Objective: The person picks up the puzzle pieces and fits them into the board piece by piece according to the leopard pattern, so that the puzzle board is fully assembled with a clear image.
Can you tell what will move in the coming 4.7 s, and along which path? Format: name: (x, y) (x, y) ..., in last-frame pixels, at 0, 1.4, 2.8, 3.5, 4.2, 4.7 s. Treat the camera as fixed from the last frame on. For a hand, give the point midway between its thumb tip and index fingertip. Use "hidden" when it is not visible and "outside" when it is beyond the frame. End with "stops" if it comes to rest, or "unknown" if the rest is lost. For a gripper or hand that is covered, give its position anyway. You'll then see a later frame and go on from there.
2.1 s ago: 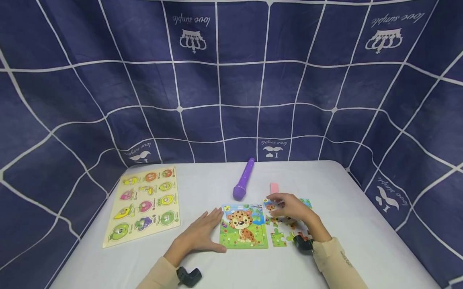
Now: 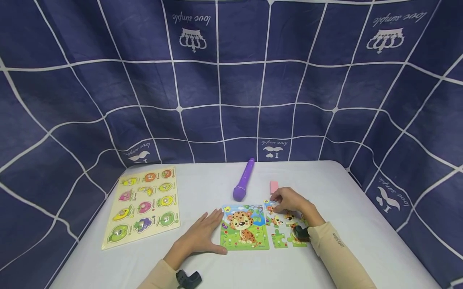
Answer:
puzzle corner piece with yellow butterfly and leopard ear: (271, 206) (229, 213) stops
right hand: (271, 209) (232, 217) (229, 217) (234, 215) (270, 210) (285, 211)

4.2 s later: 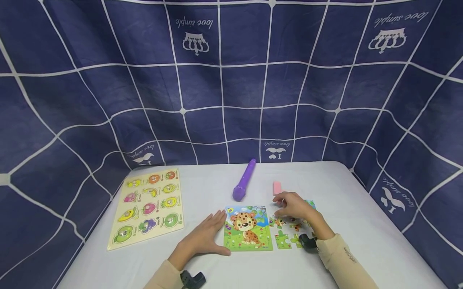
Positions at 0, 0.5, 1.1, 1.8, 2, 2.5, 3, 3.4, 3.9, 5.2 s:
puzzle piece with leopard forehead and sky: (291, 206) (291, 207) (291, 207) (291, 206) (291, 206) (290, 206) (288, 206) (288, 207) (279, 208) (246, 213)
right hand: (273, 211) (288, 212) (293, 210) (295, 211) (295, 211) (295, 210) (292, 210) (292, 211) (283, 211) (248, 217)

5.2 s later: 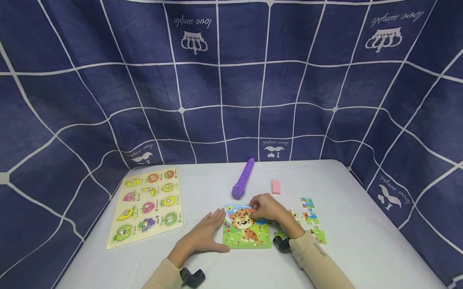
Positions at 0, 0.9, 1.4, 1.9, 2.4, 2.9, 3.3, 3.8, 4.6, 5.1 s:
right hand: (247, 215) (246, 216) (245, 216) (245, 217) (246, 216) (246, 218) (251, 217) (270, 214) (304, 208) (309, 207)

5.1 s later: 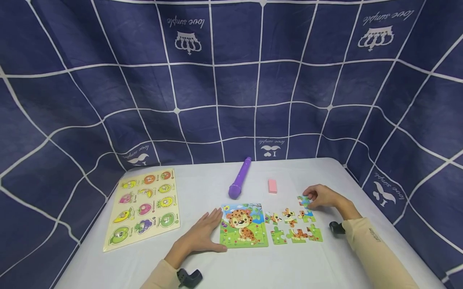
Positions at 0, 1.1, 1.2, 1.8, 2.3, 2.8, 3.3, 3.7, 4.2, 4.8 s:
puzzle corner piece with green tree and sky: (305, 201) (304, 201) (304, 201) (304, 201) (305, 202) (302, 201) (285, 206) (270, 209) (257, 210) (255, 209)
right hand: (306, 205) (308, 206) (308, 206) (308, 207) (308, 207) (305, 204) (287, 209) (272, 213) (259, 214) (256, 214)

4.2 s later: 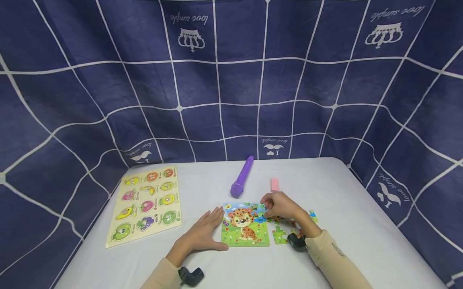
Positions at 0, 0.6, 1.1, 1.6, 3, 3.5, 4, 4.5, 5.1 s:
right hand: (261, 214) (258, 214) (259, 214) (258, 214) (256, 215) (263, 213) (274, 219) (275, 224) (276, 224)

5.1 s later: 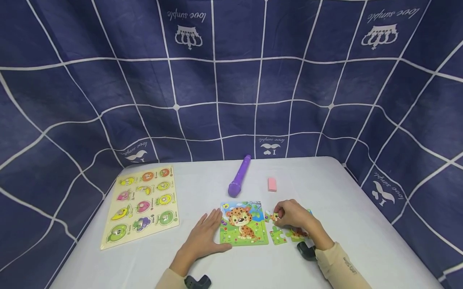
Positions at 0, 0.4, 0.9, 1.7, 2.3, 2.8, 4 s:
puzzle piece with flowers and leopard cheek: (272, 217) (272, 215) (270, 213) (269, 213) (266, 213) (254, 216) (230, 221)
right hand: (273, 223) (274, 221) (272, 219) (271, 218) (267, 217) (253, 222) (231, 227)

